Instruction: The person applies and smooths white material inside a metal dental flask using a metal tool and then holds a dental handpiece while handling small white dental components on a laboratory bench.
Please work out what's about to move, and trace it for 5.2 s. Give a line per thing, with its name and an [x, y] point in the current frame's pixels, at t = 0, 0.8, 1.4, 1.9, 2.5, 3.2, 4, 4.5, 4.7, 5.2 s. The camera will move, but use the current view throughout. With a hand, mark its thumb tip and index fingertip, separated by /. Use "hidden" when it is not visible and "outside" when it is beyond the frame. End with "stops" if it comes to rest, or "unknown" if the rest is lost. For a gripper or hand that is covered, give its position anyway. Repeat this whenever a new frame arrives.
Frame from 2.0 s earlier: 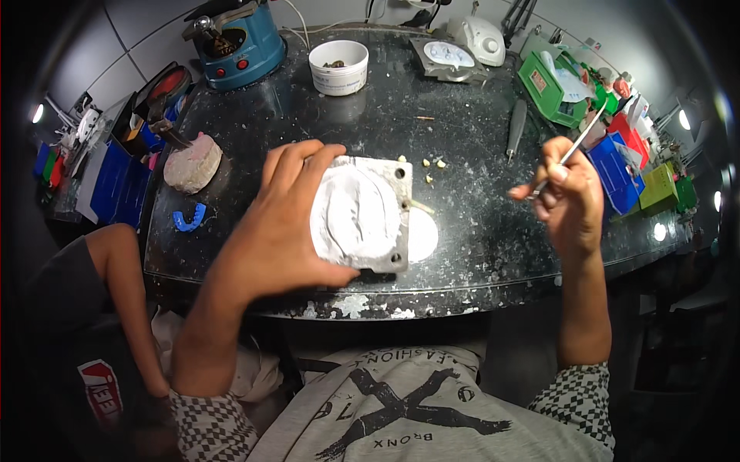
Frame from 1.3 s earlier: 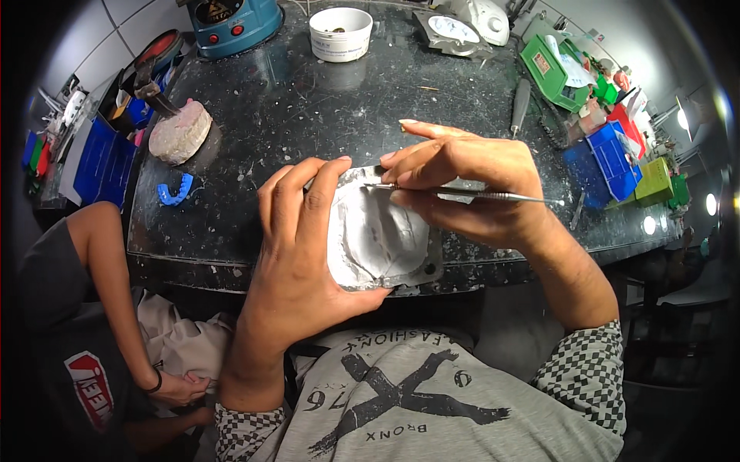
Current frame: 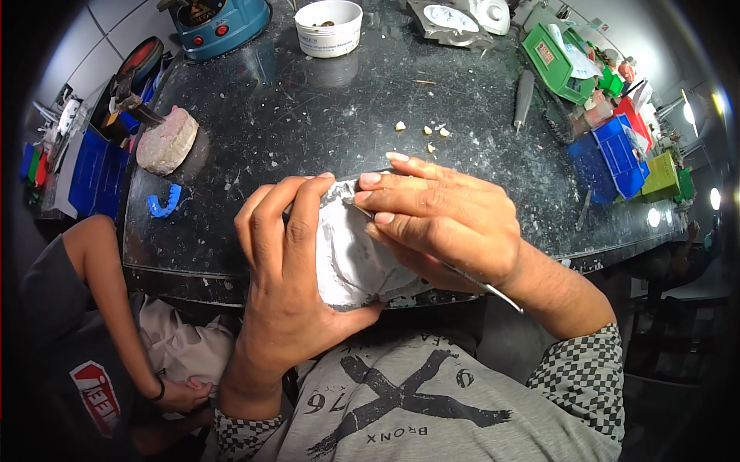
square metal dental flask with white plaster: [368, 244] [371, 238] [375, 240] [376, 236] [372, 240] [359, 210] [351, 241] [350, 247] stops
thin metal dental spatula: [435, 256] [444, 238] [455, 235] [461, 227] [447, 253] [460, 209] [412, 206] [385, 196] [386, 192] [384, 179]
left hand: [363, 293]/[332, 177] [364, 289]/[336, 174] [369, 287]/[337, 174] [371, 283]/[337, 173] [370, 286]/[335, 172] [384, 258]/[289, 179] [365, 334]/[262, 179] [355, 319]/[285, 178] [357, 324]/[290, 178] [355, 323]/[286, 175]
right hand: [378, 222]/[390, 221] [382, 214]/[394, 206] [390, 229]/[400, 219] [389, 212]/[405, 197] [396, 236]/[387, 209] [406, 203]/[398, 183] [352, 231]/[349, 212] [332, 238]/[343, 224] [329, 245]/[343, 237] [322, 243]/[327, 231]

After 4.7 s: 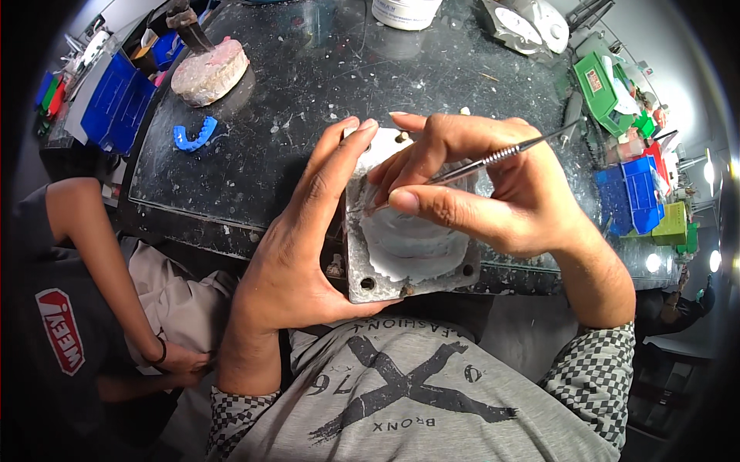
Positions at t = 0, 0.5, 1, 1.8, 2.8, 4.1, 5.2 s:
thin metal dental spatula: [476, 164] [479, 151] [465, 167] [471, 169] [476, 168] [496, 191] [493, 204]
right hand: [404, 206]/[419, 202] [399, 203]/[404, 191] [388, 220]/[390, 212] [406, 213]/[410, 195] [399, 213]/[403, 191] [403, 216]/[418, 204] [407, 224]/[414, 207]

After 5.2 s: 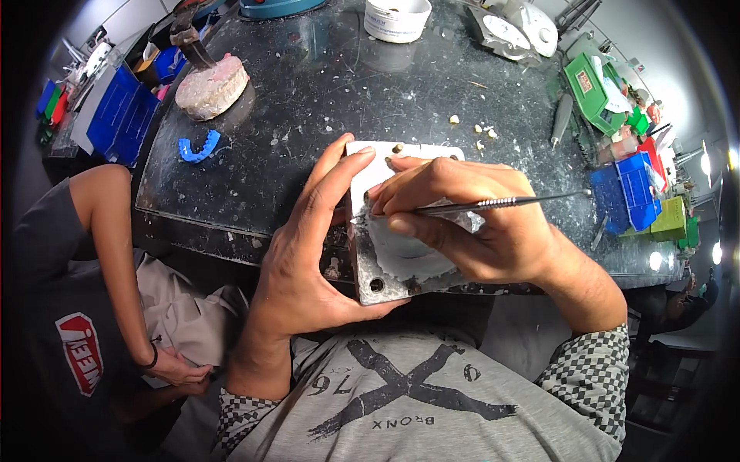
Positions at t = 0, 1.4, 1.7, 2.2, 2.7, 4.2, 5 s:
thin metal dental spatula: [478, 206] [464, 164] [460, 167] [455, 172] [435, 123] [469, 186] [472, 208]
left hand: [400, 300]/[363, 153] [395, 300]/[363, 154] [395, 301]/[362, 151] [390, 300]/[367, 155] [392, 300]/[356, 147] [394, 313]/[342, 135] [391, 314]/[339, 137]
right hand: [398, 227]/[403, 210] [396, 213]/[393, 205] [386, 219]/[384, 197] [383, 226]/[386, 203] [385, 199]/[390, 178] [415, 230]/[409, 214] [401, 242]/[400, 227]

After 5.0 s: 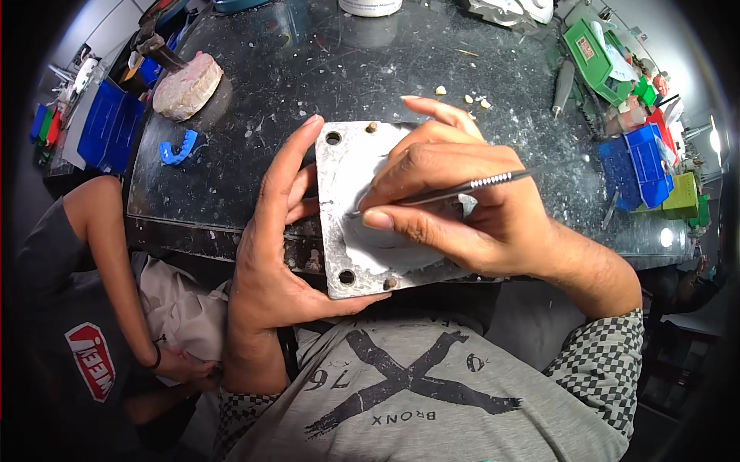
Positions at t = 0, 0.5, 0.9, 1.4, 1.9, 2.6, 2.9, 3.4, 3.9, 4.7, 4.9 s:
thin metal dental spatula: [460, 188] [533, 238] [540, 231] [547, 212] [547, 201] [507, 232] [551, 210] [507, 204] [502, 208] [508, 205] [510, 212]
left hand: [381, 307]/[307, 122] [382, 311]/[309, 132] [393, 316]/[298, 165] [399, 309]/[293, 163] [394, 308]/[289, 156] [391, 315]/[298, 158] [390, 310]/[300, 159] [396, 307]/[313, 161] [392, 305]/[311, 164] [389, 310]/[314, 163] [389, 307]/[317, 163]
right hand: [381, 231]/[379, 214] [468, 272]/[467, 254] [495, 254]/[491, 232] [495, 230]/[495, 217] [488, 224]/[488, 205] [488, 222]/[485, 221] [552, 210]/[501, 187] [473, 206]/[468, 185] [456, 196]/[456, 184] [463, 193]/[465, 188] [467, 197]/[469, 192]

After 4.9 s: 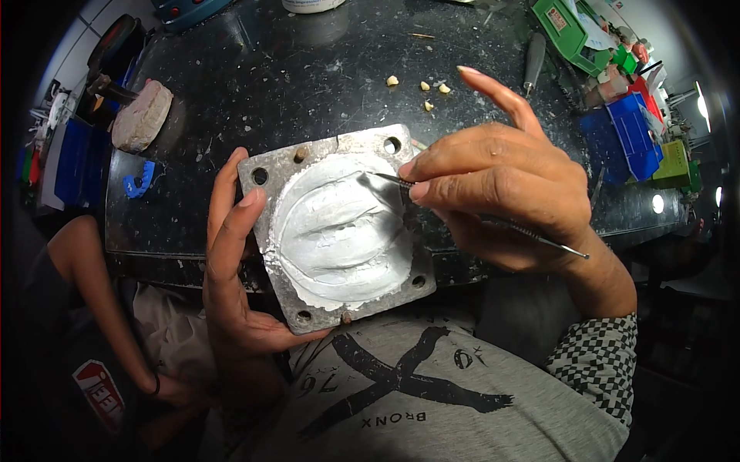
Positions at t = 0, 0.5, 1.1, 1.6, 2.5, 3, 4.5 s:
thin metal dental spatula: [476, 214] [475, 210] [482, 197] [478, 204] [479, 197] [488, 197] [501, 163]
right hand: [427, 199]/[424, 198] [425, 198]/[423, 197] [427, 194]/[427, 190] [429, 193]/[424, 188] [435, 218]/[428, 200] [443, 220]/[438, 205] [464, 200]/[452, 188]

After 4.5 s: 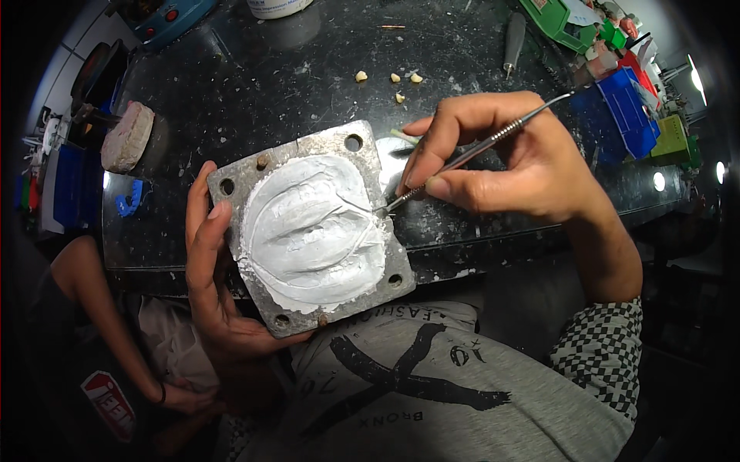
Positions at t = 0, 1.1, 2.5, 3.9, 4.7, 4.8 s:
square metal dental flask with white plaster: hidden [318, 225] [319, 224] [314, 222] [326, 207] [317, 206]
thin metal dental spatula: [476, 150] [497, 213] [496, 211] [487, 187] [518, 167] [516, 175]
right hand: [438, 192]/[425, 181] [459, 242]/[448, 230] [461, 235]/[445, 218] [446, 222]/[432, 204] [523, 191]/[517, 154] [525, 209]/[527, 172]

